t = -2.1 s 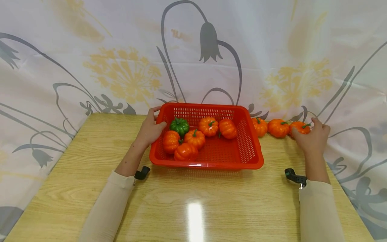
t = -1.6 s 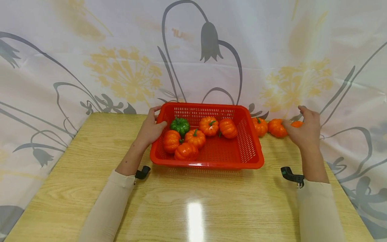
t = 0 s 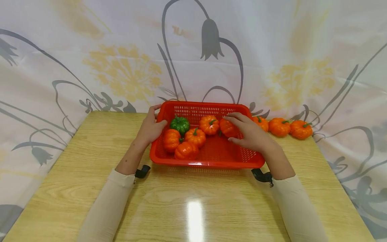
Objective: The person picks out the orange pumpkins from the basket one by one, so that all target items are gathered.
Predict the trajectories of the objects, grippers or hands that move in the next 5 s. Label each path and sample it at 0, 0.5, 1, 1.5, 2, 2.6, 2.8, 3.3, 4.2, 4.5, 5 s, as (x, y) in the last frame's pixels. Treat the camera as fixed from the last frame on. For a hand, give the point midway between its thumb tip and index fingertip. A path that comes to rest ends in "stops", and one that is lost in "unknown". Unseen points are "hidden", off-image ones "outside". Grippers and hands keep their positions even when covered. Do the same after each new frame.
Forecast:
small orange pumpkin: (229, 127) (228, 127) (230, 133) (230, 133) (232, 127) (239, 125) (244, 128) (255, 129) (274, 133) (273, 136) (267, 142)
right hand: (228, 129) (228, 131) (231, 134) (229, 133) (230, 126) (238, 124) (241, 125) (253, 128) (273, 132) (272, 135) (265, 142)

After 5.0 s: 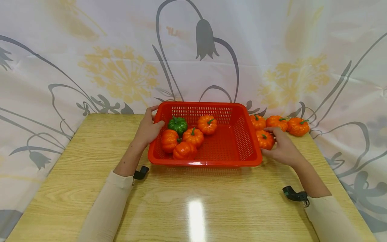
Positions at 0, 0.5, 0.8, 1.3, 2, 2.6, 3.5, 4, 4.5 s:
right hand: (263, 140) (262, 142) (262, 142) (262, 141) (267, 135) (252, 125) (218, 115) (209, 121) (205, 126)

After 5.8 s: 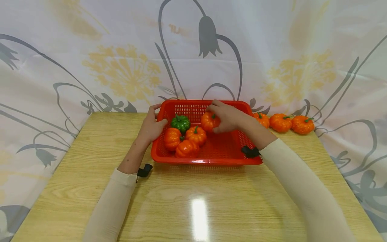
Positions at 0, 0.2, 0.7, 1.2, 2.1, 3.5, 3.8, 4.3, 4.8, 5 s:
small orange pumpkin: (210, 122) (212, 121) (215, 122) (221, 124) (240, 126) (270, 131) (279, 130) (289, 132) (291, 136) (291, 137)
right hand: (210, 121) (212, 120) (215, 121) (221, 124) (240, 127) (270, 132) (279, 131) (289, 131) (289, 135) (289, 136)

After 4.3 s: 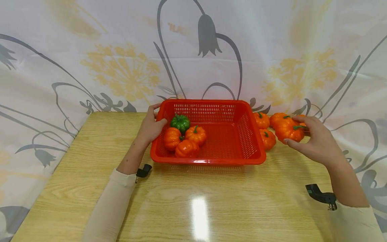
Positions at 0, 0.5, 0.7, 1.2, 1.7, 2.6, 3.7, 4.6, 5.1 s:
small orange pumpkin: (290, 131) (291, 135) (291, 137) (289, 140) stops
right hand: (289, 131) (289, 134) (289, 135) (289, 138) (288, 138) (280, 131) (229, 121) (200, 128) (196, 137)

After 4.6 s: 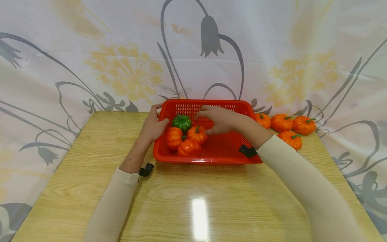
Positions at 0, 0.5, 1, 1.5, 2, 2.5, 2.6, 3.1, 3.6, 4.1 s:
small orange pumpkin: (198, 135) (198, 135) (197, 134) (202, 129) (213, 126) (225, 126) (229, 126) (253, 125) (273, 127) (285, 128)
right hand: (201, 128) (197, 137) (196, 135) (201, 130) (212, 127) (224, 127) (227, 127) (252, 125) (272, 129) (284, 129)

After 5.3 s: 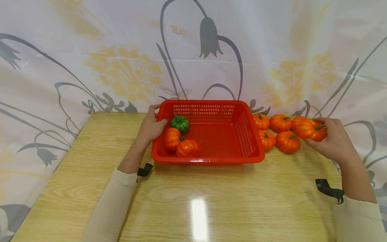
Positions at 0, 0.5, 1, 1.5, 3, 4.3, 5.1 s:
small orange pumpkin: (311, 130) (314, 134) (312, 139) stops
right hand: (311, 130) (314, 134) (312, 139) (310, 140) (265, 126) (202, 139) (185, 143)

